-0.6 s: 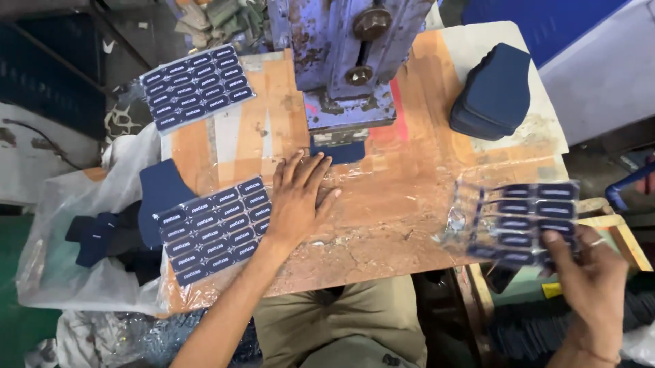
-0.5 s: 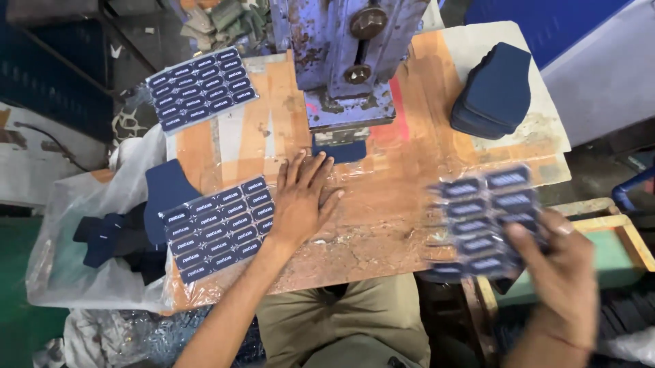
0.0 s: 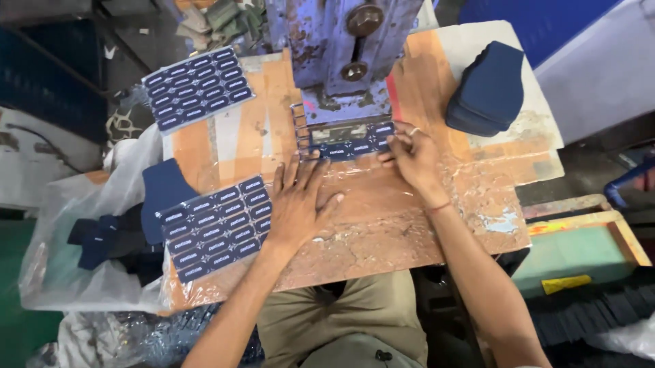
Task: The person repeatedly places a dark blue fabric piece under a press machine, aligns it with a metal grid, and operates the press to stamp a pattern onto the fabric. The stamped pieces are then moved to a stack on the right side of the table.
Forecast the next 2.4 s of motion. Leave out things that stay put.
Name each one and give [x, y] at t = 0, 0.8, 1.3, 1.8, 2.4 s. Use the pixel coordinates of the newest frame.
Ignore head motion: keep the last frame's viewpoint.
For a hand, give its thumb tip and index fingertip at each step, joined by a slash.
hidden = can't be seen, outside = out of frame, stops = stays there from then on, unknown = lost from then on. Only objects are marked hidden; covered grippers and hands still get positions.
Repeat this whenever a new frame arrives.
full navy label transfer sheet: [216, 228] [216, 228] [216, 228] [211, 239] [354, 227]
dark blue fabric piece: [167, 195] [167, 195] [167, 195] [143, 226] [312, 209]
left hand: [342, 197]/[324, 162] [340, 191]/[320, 154] [340, 192]/[322, 156] [165, 250]/[140, 247] [317, 188]/[308, 172]
right hand: [391, 139]/[388, 126] [390, 127]/[389, 117] [389, 128]/[389, 117] [400, 224]/[403, 198] [382, 204]/[386, 202]

